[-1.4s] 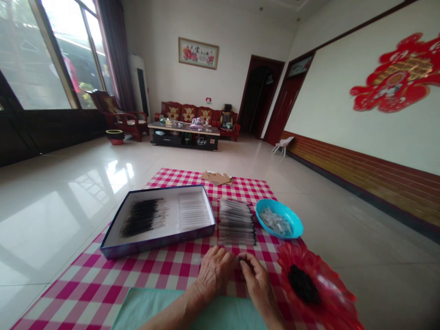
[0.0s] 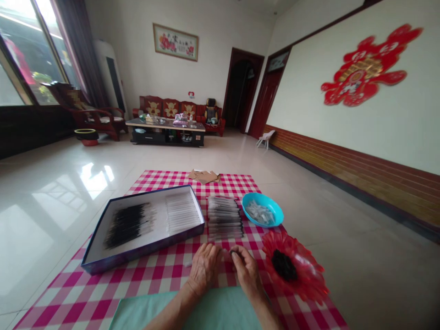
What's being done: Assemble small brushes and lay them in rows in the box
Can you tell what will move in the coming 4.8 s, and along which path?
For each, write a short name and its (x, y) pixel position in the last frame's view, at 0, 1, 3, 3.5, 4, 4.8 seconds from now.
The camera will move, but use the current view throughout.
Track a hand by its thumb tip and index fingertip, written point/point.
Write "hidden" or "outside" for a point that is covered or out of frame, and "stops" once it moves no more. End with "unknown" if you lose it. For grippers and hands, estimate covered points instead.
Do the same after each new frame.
translucent plastic pen barrel: (208, 258) (207, 256) (109, 228) (95, 231) (144, 235) (214, 241)
small black pen tip: (232, 253) (250, 244) hidden hidden hidden hidden
small translucent pen cap: (188, 266) (189, 264) (90, 227) (76, 229) (130, 231) (199, 233)
left hand: (220, 253)/(222, 258) (221, 253)/(222, 257) (142, 227)/(141, 232) (133, 230)/(132, 235) (215, 264)/(225, 248) (215, 250)/(217, 250)
right hand: (234, 253)/(232, 250) (252, 249)/(247, 245) unknown

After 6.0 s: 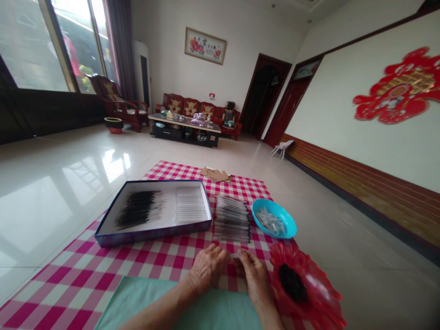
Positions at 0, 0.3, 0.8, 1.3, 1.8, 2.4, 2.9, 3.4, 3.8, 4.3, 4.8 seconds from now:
translucent plastic pen barrel: (225, 257) (226, 260) (225, 256) (229, 257) (230, 259) (232, 266) (228, 259) (228, 259) (233, 268) (230, 260) (232, 259)
left hand: (226, 258)/(225, 264) (228, 260)/(224, 267) (229, 255)/(228, 263) (234, 256)/(232, 265) (238, 258)/(232, 270) (238, 263)/(230, 271) (227, 258)/(228, 262) (231, 258)/(230, 267) (236, 263)/(229, 274) (235, 259)/(236, 260) (240, 259)/(237, 266)

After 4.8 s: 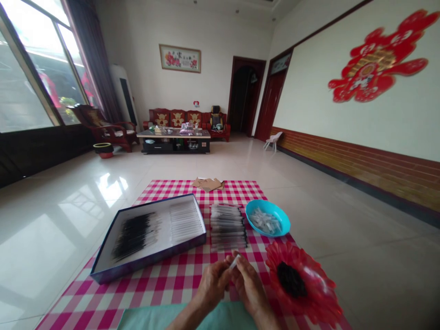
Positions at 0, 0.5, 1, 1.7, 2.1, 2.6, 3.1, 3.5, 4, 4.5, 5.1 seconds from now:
translucent plastic pen barrel: (228, 270) (229, 268) (227, 272) (213, 286) (214, 270) (212, 272) (212, 273) (215, 274) (194, 225) (179, 199) hidden
small translucent pen cap: (234, 262) (235, 260) (233, 263) (245, 242) (238, 256) (251, 222) hidden hidden hidden hidden hidden
left hand: (235, 269)/(235, 276) (233, 269)/(232, 270) (233, 269)/(232, 273) (219, 273)/(221, 282) (217, 266)/(219, 265) (217, 264)/(218, 264) (216, 265)/(219, 262) (219, 268)/(221, 267) (193, 226)/(198, 226) (185, 200)/(188, 201) (208, 230)/(212, 227)
right hand: (239, 261)/(236, 254) (237, 260)/(235, 258) (235, 259)/(232, 259) (247, 236)/(244, 234) (234, 258)/(234, 251) (250, 224)/(250, 223) (235, 237)/(232, 234) (221, 260)/(220, 263) (227, 260)/(224, 257) (225, 261)/(222, 263) (234, 259)/(229, 249)

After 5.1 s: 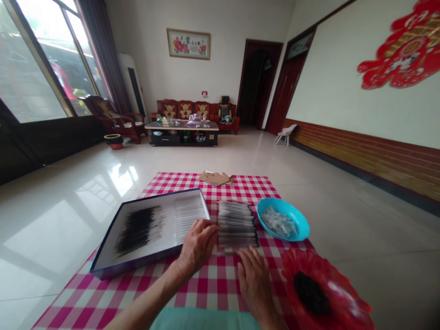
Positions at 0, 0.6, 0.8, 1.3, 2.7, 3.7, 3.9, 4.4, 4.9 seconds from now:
translucent plastic pen barrel: (236, 250) (231, 257) (230, 260) (218, 264) (212, 266) stops
small black pen tip: hidden hidden (250, 262) (241, 263) (236, 264) stops
left hand: (215, 231)/(220, 229) (233, 267)/(238, 266) (226, 264)/(232, 264) (230, 264)/(233, 262) (228, 264)/(230, 266) stops
right hand: (243, 264)/(237, 251) (241, 266)/(235, 262) (243, 263)/(244, 250) (242, 260)/(238, 264) (238, 264)/(235, 261) (239, 262)/(235, 262) (239, 267)/(235, 259) (240, 265)/(235, 261) (239, 262)/(235, 263)

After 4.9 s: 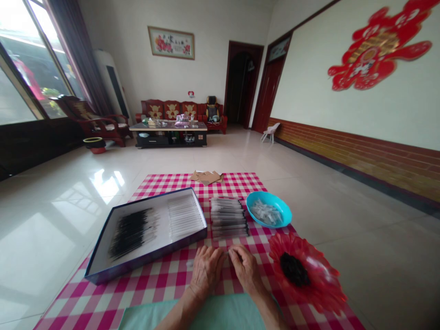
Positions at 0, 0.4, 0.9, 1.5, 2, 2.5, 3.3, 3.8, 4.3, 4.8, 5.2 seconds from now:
translucent plastic pen barrel: (208, 258) (209, 258) (208, 258) (207, 258) (209, 259) (202, 262) (199, 266) (108, 245) (109, 247) (105, 244) (108, 241)
small black pen tip: (231, 251) (231, 252) (241, 246) (284, 245) hidden hidden hidden hidden hidden hidden hidden
thin black pen refill: hidden hidden hidden hidden hidden (253, 242) (229, 257) hidden hidden hidden (119, 250)
small translucent pen cap: (190, 264) (190, 264) (190, 264) (190, 265) (190, 264) (185, 269) (178, 274) (90, 250) (91, 252) (88, 246) (93, 243)
left hand: (223, 255)/(223, 258) (222, 254)/(224, 257) (222, 254)/(222, 257) (222, 253)/(222, 257) (223, 255)/(225, 257) (222, 256)/(225, 257) (219, 259)/(219, 265) (133, 239)/(135, 245) (125, 250)/(131, 249) (128, 241)/(132, 243) (133, 236)/(138, 239)
right hand: (232, 250)/(229, 252) (233, 254)/(230, 250) (242, 248)/(238, 243) (284, 246)/(280, 241) (232, 253)/(228, 254) (271, 237)/(269, 237) (249, 244)/(245, 241) (241, 245)/(239, 241) (240, 245)/(238, 241) stops

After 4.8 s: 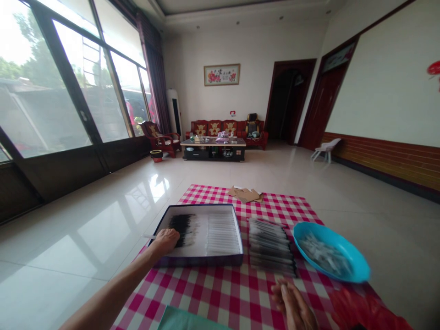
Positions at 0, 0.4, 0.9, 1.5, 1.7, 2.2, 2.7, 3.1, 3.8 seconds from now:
translucent plastic pen barrel: (158, 238) (161, 237) (230, 289) (258, 281) (255, 286) (261, 291) (265, 299) stops
thin black pen refill: hidden (168, 247) (176, 251) stops
small translucent pen cap: (148, 237) (151, 235) (217, 300) (262, 292) (274, 290) (275, 292) stops
left hand: (173, 241)/(175, 244) (178, 238)/(180, 242) (253, 270)/(260, 261) (245, 271)/(241, 271) (247, 285)/(247, 290) (264, 294)/(265, 300) (272, 296)/(266, 317) (273, 298)/(274, 312) (271, 298)/(272, 312)
right hand: (286, 285)/(280, 282) (285, 286)/(279, 282) (281, 291)/(275, 283) (282, 292)/(278, 287) (281, 289)/(279, 293) (281, 286)/(278, 292) (281, 291)/(277, 295) (284, 287)/(276, 281) (285, 284)/(282, 283)

